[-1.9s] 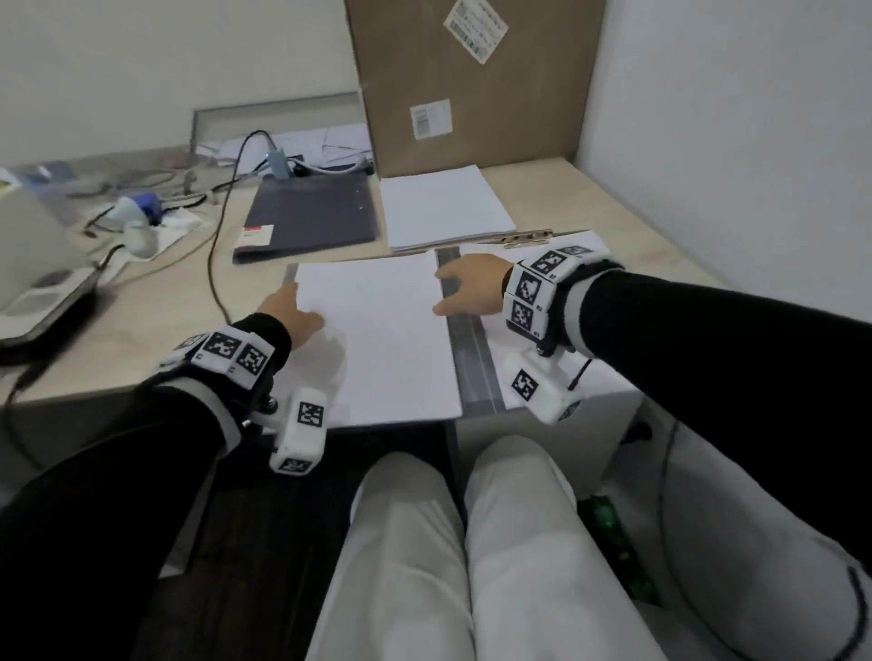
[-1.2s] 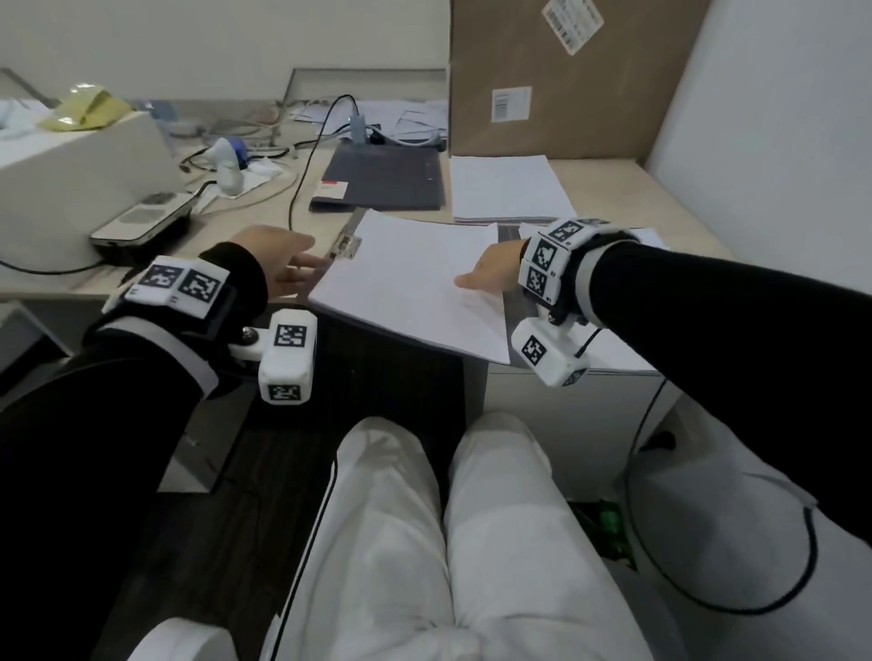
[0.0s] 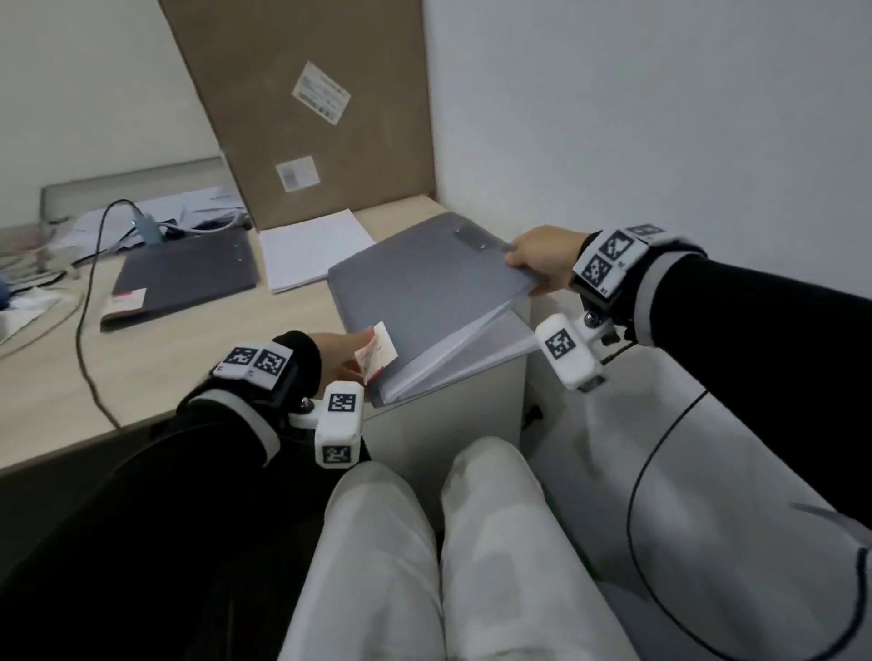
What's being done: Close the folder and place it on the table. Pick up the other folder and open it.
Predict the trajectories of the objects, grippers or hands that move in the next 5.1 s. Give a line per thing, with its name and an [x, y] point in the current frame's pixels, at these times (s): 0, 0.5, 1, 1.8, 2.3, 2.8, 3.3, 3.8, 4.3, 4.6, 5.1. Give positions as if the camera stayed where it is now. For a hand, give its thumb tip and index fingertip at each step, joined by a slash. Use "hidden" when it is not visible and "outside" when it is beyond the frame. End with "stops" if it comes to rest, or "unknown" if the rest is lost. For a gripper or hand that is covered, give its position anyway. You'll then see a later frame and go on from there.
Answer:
grey clip folder: [429, 297] [429, 311] [435, 265] [414, 211] [423, 219] stops
grey clip folder: [183, 275] [183, 275] [183, 275] [183, 275] [183, 275] [183, 275] [183, 275] [186, 273] [169, 252] [235, 248] [432, 304]
left hand: [376, 333]/[368, 370] [383, 339]/[380, 351] [394, 302]/[399, 295] [397, 231]/[402, 228] [402, 226]/[394, 233] [306, 245]/[315, 235] [127, 293]/[131, 295] [131, 289]/[133, 311] [79, 277]/[95, 276] [134, 284]/[157, 291] [360, 325]/[334, 316]
right hand: [500, 264]/[498, 262] [513, 319]/[517, 330] [517, 262]/[522, 272] [419, 230]/[431, 215] [420, 239]/[433, 230] [392, 213]/[391, 210] [228, 272]/[229, 270] [210, 305]/[231, 300] [215, 254]/[250, 245] [296, 257]/[303, 254] [511, 299]/[502, 292]

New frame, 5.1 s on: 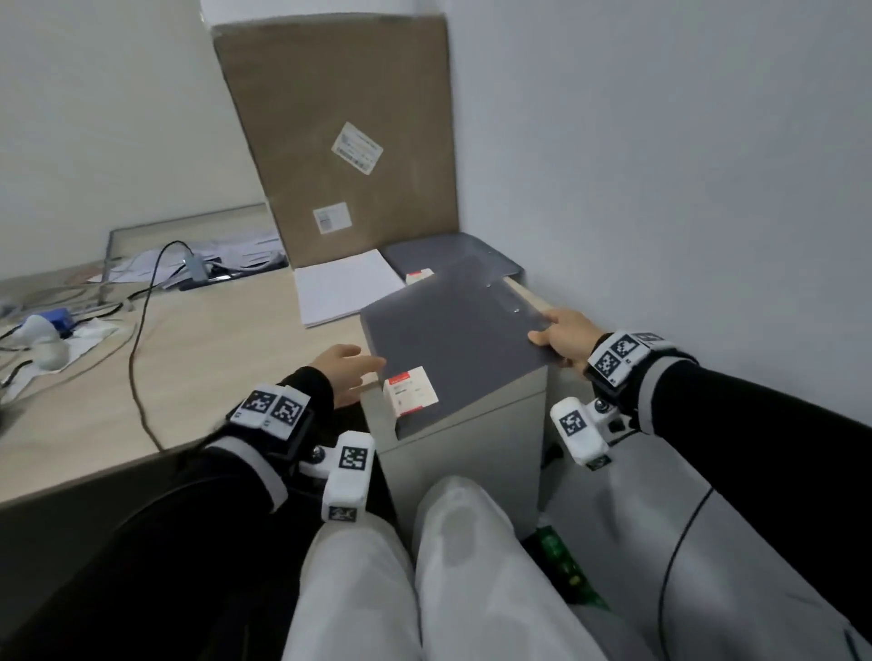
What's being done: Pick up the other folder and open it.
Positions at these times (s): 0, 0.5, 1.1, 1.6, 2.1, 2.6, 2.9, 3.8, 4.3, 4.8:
grey clip folder: [454, 341] [473, 351] [412, 361] [365, 372] [419, 367] [431, 371] [441, 382] [432, 386] [447, 411] [447, 411]
left hand: [385, 361]/[361, 351] [438, 368]/[425, 360] [347, 200]/[382, 246] [189, 401]/[198, 371] [251, 414]/[256, 401] [257, 403]/[263, 369] [254, 416]/[275, 373] [263, 336]/[252, 352] [423, 319]/[420, 315] [428, 342]/[422, 315]
right hand: [529, 338]/[520, 331] [544, 338]/[547, 335] [348, 223]/[330, 249] [349, 363]/[358, 344] [391, 360]/[412, 356] [328, 380]/[343, 346] [332, 386]/[341, 347] [378, 341]/[380, 318] [440, 357]/[439, 341] [427, 329]/[435, 294]

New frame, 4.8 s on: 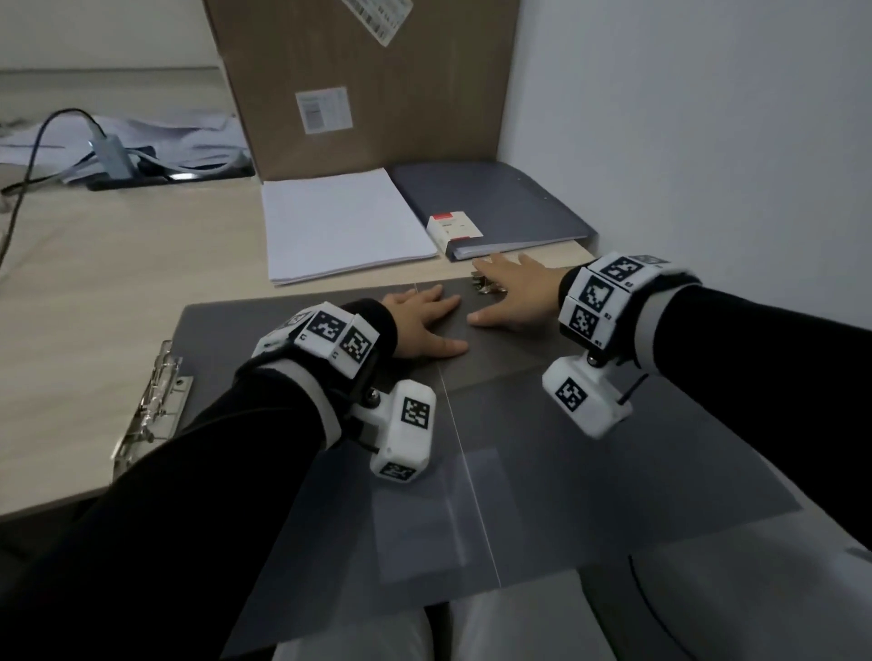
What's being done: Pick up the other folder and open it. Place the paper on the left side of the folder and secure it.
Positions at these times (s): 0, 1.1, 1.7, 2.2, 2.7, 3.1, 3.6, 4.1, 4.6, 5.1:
stack of white paper: [345, 222] [345, 222] [345, 222] [336, 217] [337, 211] [327, 168] [310, 116] [286, 159] [315, 366] [305, 374]
left hand: [467, 342]/[457, 291] [467, 346]/[459, 295] [412, 258]/[413, 248] [282, 243]/[253, 235] [293, 200]/[276, 216] [268, 205]/[264, 205] [229, 164]/[237, 148] [257, 254]/[246, 266] [162, 383]/[171, 385] [171, 412]/[200, 408]
right hand: [465, 317]/[477, 258] [567, 277]/[580, 269] [474, 244]/[476, 210] [382, 240]/[399, 217] [378, 254]/[398, 251] [377, 228]/[408, 201] [390, 154]/[383, 137] [384, 225]/[377, 221] [424, 371]/[433, 378] [398, 385]/[401, 381]

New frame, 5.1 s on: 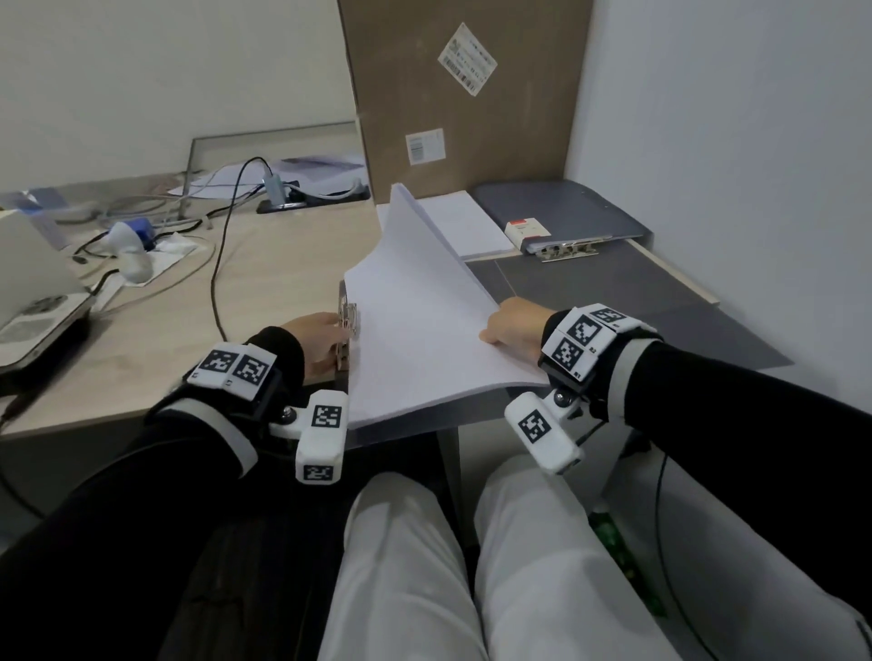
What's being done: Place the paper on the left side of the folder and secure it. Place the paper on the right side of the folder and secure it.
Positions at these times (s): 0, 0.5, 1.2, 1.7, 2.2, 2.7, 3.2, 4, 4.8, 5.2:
stack of white paper: [422, 324] [424, 333] [428, 334] [441, 348] [442, 352] [437, 351] [440, 354] [439, 353] [435, 330] [435, 330]
stack of white paper: [456, 225] [456, 225] [456, 225] [456, 225] [456, 225] [456, 225] [456, 225] [456, 225] [456, 225] [436, 216]
left hand: [348, 336]/[363, 335] [342, 348]/[368, 330] [367, 348]/[358, 313] [380, 342]/[367, 313] [382, 354]/[371, 323] [369, 311]/[343, 290] [353, 318]/[350, 323] [351, 367]/[348, 321] [376, 266]/[376, 264] unknown
right hand: [488, 332]/[488, 333] [496, 337]/[504, 345] [494, 341]/[500, 345] [477, 330]/[506, 324] [395, 340]/[407, 277] [385, 372]/[397, 307] [385, 371]/[397, 307] [385, 369]/[396, 306] [475, 258]/[477, 251] [460, 257]/[468, 254]

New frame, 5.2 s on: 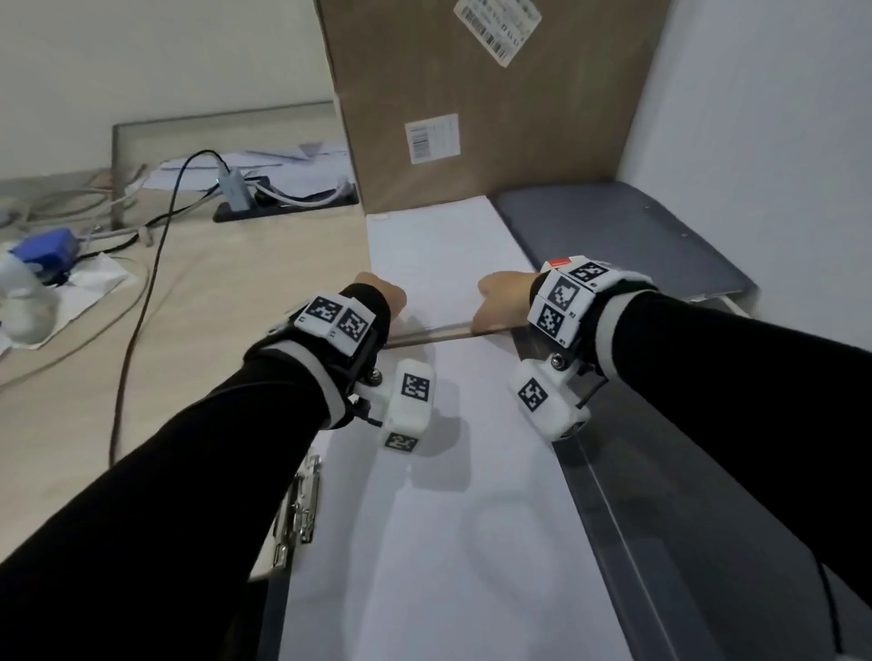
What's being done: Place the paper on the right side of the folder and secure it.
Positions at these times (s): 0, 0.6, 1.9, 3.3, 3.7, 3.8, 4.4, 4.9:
stack of white paper: [443, 266] [434, 216] [610, 437] [555, 483] [569, 482] [567, 475] [555, 466] [558, 472]
right hand: [476, 323]/[488, 313] [496, 234]/[513, 215] [729, 483]/[720, 473] [665, 482]/[653, 480] [678, 485]/[694, 494] [670, 475]/[692, 486] [658, 451]/[671, 411] [680, 475]/[690, 403]

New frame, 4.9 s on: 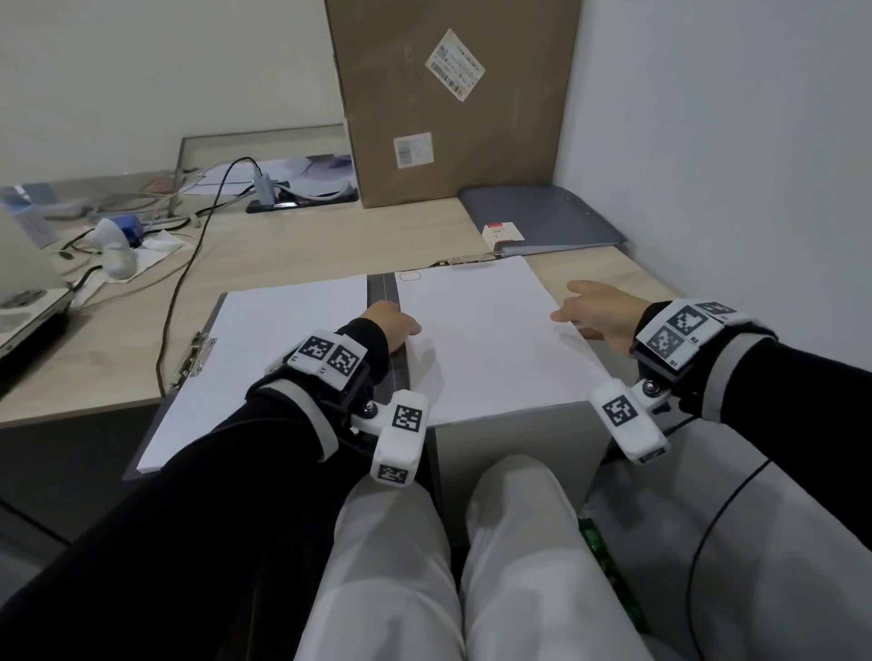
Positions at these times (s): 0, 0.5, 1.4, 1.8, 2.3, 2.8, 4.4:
stack of white paper: [490, 338] [489, 337] [489, 339] [494, 339] [490, 340] [493, 339] [484, 371]
left hand: [420, 329]/[411, 324] [447, 355]/[404, 318] [480, 429]/[468, 340] [484, 432]/[473, 340] [494, 407]/[457, 326] [464, 321]/[433, 291] [443, 242]/[441, 244]
right hand: [555, 316]/[569, 287] [555, 324]/[569, 298] [558, 327]/[565, 301] [582, 423]/[560, 349] [574, 431]/[565, 367] [545, 367]/[581, 291] [493, 281]/[514, 275]

